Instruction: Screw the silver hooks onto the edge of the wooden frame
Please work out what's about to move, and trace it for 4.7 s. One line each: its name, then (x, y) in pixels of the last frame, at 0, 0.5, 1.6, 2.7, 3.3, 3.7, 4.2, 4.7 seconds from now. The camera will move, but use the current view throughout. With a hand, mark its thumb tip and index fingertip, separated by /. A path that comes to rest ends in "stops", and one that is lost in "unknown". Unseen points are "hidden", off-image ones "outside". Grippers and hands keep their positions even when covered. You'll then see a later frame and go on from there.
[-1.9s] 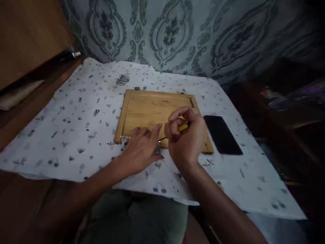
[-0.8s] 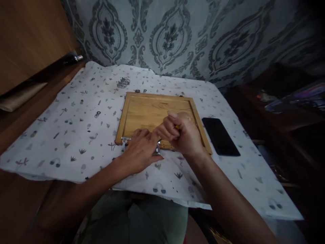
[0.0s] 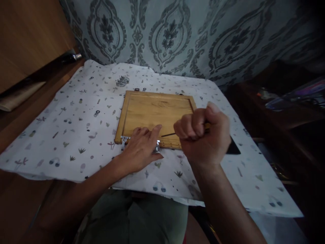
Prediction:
yellow-handled screwdriver: (184, 131) (178, 136) hidden (169, 121) (160, 124) (169, 120) stops
silver metal hook: hidden hidden hidden hidden (135, 85) (171, 121) (170, 152) (166, 147)
left hand: (160, 154)/(161, 128) (161, 155)/(161, 129) (102, 104)/(104, 100) unknown
right hand: (201, 97)/(202, 137) (196, 105)/(197, 137) unknown

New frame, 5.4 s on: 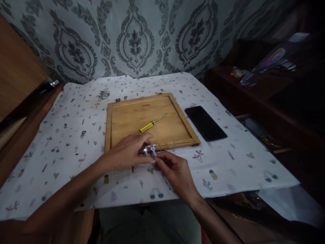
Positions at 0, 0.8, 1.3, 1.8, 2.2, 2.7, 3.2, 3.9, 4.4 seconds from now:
left hand: (154, 160)/(154, 140) (156, 164)/(156, 134) (155, 162)/(155, 135) (154, 157)/(156, 136) (156, 158)/(156, 135) (153, 159)/(154, 134) stops
right hand: (155, 158)/(153, 162) (155, 157)/(152, 162) (157, 153)/(156, 166) (159, 154)/(158, 167) (166, 154)/(162, 163) (166, 157)/(162, 166) stops

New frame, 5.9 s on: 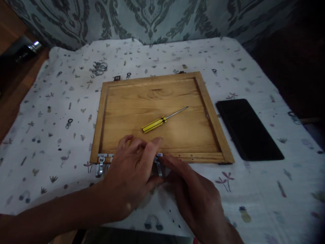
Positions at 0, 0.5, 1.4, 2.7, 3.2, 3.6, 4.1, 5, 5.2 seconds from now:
yellow-handled screwdriver: (164, 119) (164, 119) (269, 176) (240, 187) (206, 179) (173, 166) (174, 175) (177, 194) (179, 203)
left hand: (157, 172)/(163, 142) (157, 173)/(161, 144) (155, 171)/(161, 145) (160, 175)/(162, 145) (109, 143)/(113, 130) (88, 138)/(85, 125) (85, 128)/(82, 116) (89, 87)/(85, 81) (93, 81)/(88, 75)
right hand: (176, 173)/(162, 158) (173, 137)/(156, 122) unknown

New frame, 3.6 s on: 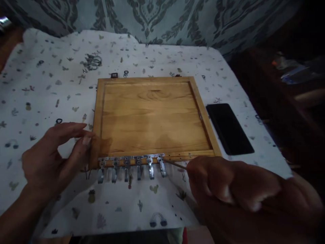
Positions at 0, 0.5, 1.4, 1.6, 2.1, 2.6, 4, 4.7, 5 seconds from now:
yellow-handled screwdriver: (187, 168) (193, 181) (209, 217) (221, 232) (235, 219) (240, 215) (230, 207) (228, 200) (228, 201)
left hand: (89, 143)/(84, 127) (82, 130)/(79, 117) (81, 83)/(75, 75) (85, 76)/(78, 68) (83, 77)/(77, 71) (80, 77)/(77, 75) (80, 56)/(76, 55) (159, 156)/(158, 156) (161, 160)/(160, 161)

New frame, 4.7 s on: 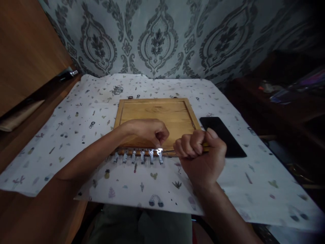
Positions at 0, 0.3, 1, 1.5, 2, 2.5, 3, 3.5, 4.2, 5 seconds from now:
left hand: (158, 147)/(157, 146) (159, 150)/(158, 148) (159, 149)/(158, 150) (161, 151)/(159, 150) (160, 150)/(160, 152) (160, 153)/(157, 151) (156, 146)/(159, 144) (147, 175)/(143, 150) (145, 167)/(142, 152) (145, 170)/(142, 147)

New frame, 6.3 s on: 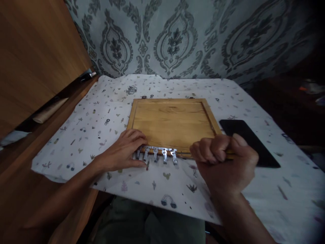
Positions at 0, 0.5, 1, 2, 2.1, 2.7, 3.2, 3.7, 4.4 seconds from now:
left hand: (149, 168)/(150, 146) (150, 164)/(149, 147) (150, 167)/(149, 145) (141, 165)/(143, 144) (141, 164)/(142, 144) (142, 165)/(142, 143) (150, 163)/(149, 145) (151, 164)/(149, 145) (143, 161)/(142, 145)
right hand: (231, 130)/(226, 163) (230, 132)/(226, 163) (233, 133)/(226, 164) (228, 134)/(226, 163) (227, 134)/(226, 162) (229, 135)/(226, 164) (228, 135)/(225, 164) (228, 132)/(226, 164) (227, 135)/(225, 164)

